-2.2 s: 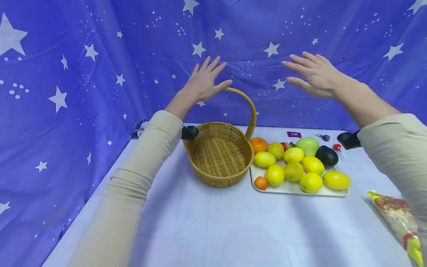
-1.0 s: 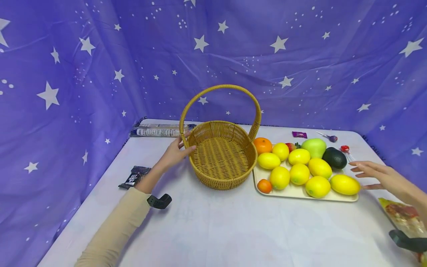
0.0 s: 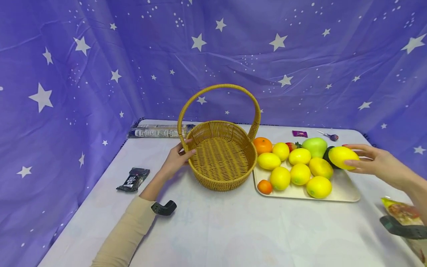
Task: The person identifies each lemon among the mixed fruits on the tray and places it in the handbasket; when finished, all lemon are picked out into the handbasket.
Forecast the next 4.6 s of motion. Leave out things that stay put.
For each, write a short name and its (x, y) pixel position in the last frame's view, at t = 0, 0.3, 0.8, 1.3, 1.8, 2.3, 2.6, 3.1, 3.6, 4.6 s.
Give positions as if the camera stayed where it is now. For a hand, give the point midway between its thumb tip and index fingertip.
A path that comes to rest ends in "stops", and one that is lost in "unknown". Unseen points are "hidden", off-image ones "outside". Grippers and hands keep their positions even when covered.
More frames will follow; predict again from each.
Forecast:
yellow lemon: (343, 158) (309, 139) (242, 134) (213, 141) (206, 146) (203, 154) (204, 151) stops
right hand: (350, 155) (316, 136) (244, 131) (212, 139) (202, 145) (201, 151) (206, 150) (240, 144) (301, 161) (325, 185)

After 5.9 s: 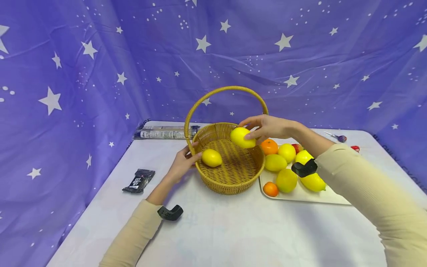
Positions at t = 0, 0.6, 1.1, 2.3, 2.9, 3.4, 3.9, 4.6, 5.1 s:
yellow lemon: (244, 137) (215, 161) (209, 164) (213, 158) stops
yellow lemon: (313, 182) (313, 182) (313, 182) (313, 182) (310, 180) (308, 182) (303, 159) (243, 155) (219, 170)
right hand: (244, 133) (212, 158) (206, 163) (289, 150) (312, 172) (309, 178) (307, 154) (243, 150) (216, 167)

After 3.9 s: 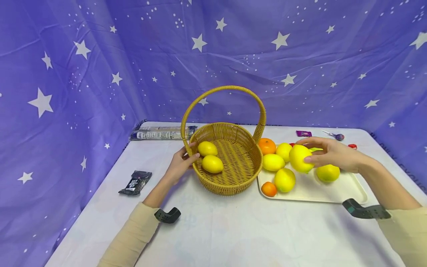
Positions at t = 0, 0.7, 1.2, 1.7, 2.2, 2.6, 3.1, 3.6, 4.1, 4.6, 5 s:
yellow lemon: (301, 159) (240, 157) (214, 171) (207, 173) stops
yellow lemon: (285, 180) (285, 180) (285, 180) (285, 180) (285, 180) (285, 180) (285, 180) (289, 185) (293, 185) (275, 153) (242, 157)
right hand: (305, 153) (240, 150) (213, 167) (206, 169) (213, 166) (245, 152) (283, 164) (288, 178) (293, 181) (277, 148) (243, 153)

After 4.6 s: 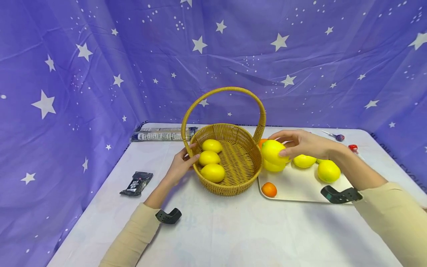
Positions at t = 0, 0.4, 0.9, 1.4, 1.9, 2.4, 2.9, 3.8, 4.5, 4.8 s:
yellow lemon: (274, 153) (242, 157) (222, 176) (217, 178) stops
yellow lemon: (274, 166) (274, 166) (274, 166) (274, 166) (274, 166) (274, 166) (271, 166) (276, 153) (238, 161) (228, 165)
right hand: (277, 148) (243, 153) (219, 175) (217, 176) (241, 156) (273, 155) (273, 161) (279, 151) (240, 158) (229, 162)

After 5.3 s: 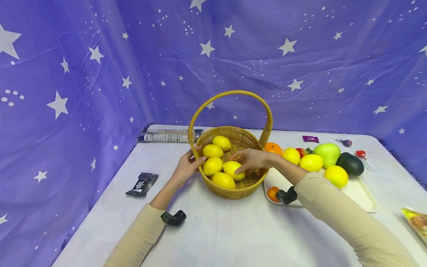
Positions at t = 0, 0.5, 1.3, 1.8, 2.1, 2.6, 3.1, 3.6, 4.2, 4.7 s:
yellow lemon: (336, 177) (336, 177) (336, 177) (339, 182) (340, 185) (316, 157) (259, 159) (244, 173) (246, 178) (246, 178)
right hand: (234, 167) (257, 154) (330, 159) (339, 174) (339, 180) (317, 155) (259, 157) (242, 171) (247, 171) (282, 142)

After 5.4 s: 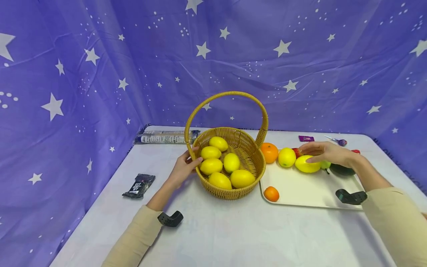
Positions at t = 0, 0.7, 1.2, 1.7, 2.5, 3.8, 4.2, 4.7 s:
yellow lemon: (308, 164) (305, 164) (266, 156) (237, 160) (231, 164) stops
right hand: (306, 156) (305, 160) (266, 153) (235, 157) (232, 159) (296, 141) (289, 151) (291, 149)

